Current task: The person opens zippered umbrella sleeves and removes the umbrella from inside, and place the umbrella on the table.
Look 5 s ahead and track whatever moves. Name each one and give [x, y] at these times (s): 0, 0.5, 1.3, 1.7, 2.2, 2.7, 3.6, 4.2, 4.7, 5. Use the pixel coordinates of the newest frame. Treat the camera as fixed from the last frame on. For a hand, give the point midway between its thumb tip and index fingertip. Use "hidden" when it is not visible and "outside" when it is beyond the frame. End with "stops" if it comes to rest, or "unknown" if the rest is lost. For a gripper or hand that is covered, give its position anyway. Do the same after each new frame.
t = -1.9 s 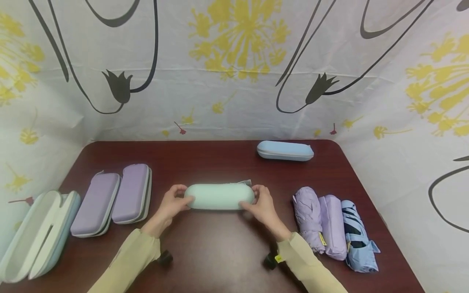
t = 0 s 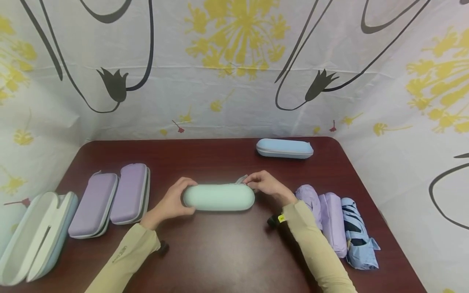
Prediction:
right hand: [250, 185] [250, 186] [249, 183] [252, 185] [252, 185] [252, 186] [257, 193] [258, 197] [258, 199] [253, 203]

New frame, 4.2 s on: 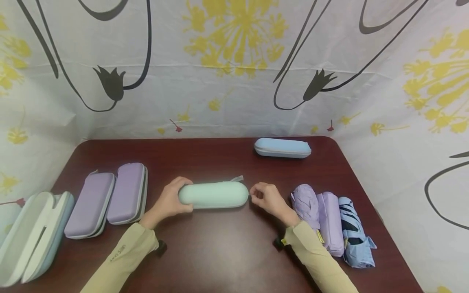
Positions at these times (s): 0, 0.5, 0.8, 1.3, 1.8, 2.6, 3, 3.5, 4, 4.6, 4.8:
left hand: [197, 196] [197, 195] [197, 195] [191, 196] [193, 201] [198, 209] [199, 210] [201, 212] [207, 214] [214, 215] [215, 215]
right hand: [256, 196] [257, 199] [252, 202] [251, 200] [246, 199] [239, 199] [239, 200] [236, 202] [239, 198] [239, 203] [238, 206]

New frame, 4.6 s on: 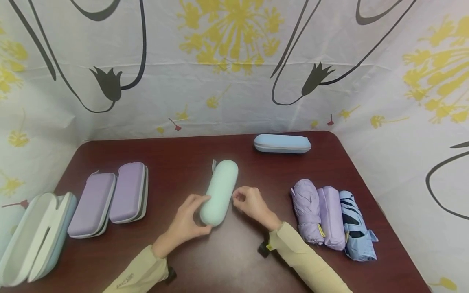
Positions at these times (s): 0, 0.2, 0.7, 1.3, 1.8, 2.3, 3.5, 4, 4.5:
left hand: [215, 212] [215, 213] [217, 213] [213, 209] [219, 172] [222, 175] [215, 179] [215, 180] [211, 179]
right hand: [239, 200] [238, 202] [238, 204] [240, 207] [239, 205] [238, 204] [249, 211] [254, 215] [263, 205]

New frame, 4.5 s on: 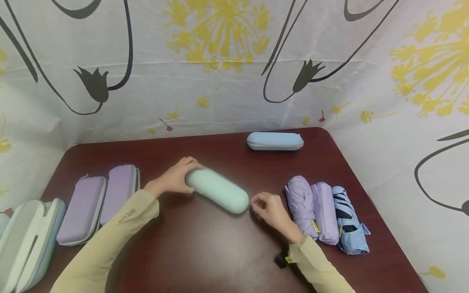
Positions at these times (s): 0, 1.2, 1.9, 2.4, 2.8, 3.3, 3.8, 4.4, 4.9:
left hand: [204, 179] [203, 184] [205, 192] [205, 195] [204, 195] [203, 195] [203, 195] [200, 183] [205, 171]
right hand: [257, 204] [258, 208] [248, 205] [237, 205] [230, 206] [224, 208] [239, 186] [247, 196] [240, 211]

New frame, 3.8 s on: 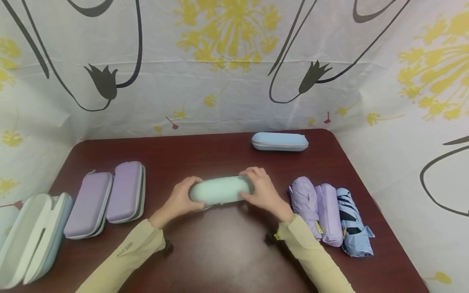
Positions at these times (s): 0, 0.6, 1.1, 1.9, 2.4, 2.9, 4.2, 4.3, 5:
left hand: [208, 194] [205, 181] [210, 169] [226, 185] [224, 188] [223, 189] [211, 187] stops
right hand: [243, 185] [252, 195] [244, 210] [239, 195] [236, 194] [234, 195] [226, 179] [227, 178] [230, 179]

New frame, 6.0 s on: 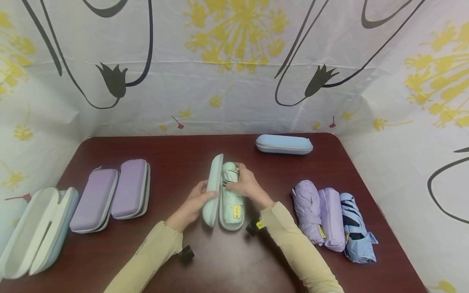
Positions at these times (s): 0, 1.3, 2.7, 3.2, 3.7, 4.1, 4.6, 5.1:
mint green zippered umbrella case: [222, 194] [217, 193] [184, 184] [174, 180] [169, 179] stops
mint green folded umbrella: [232, 194] [242, 189] [276, 200] [282, 201] [283, 203] stops
left hand: [220, 188] [214, 189] [181, 178] [176, 176] [171, 175] stops
right hand: [235, 174] [249, 172] [280, 182] [285, 183] stops

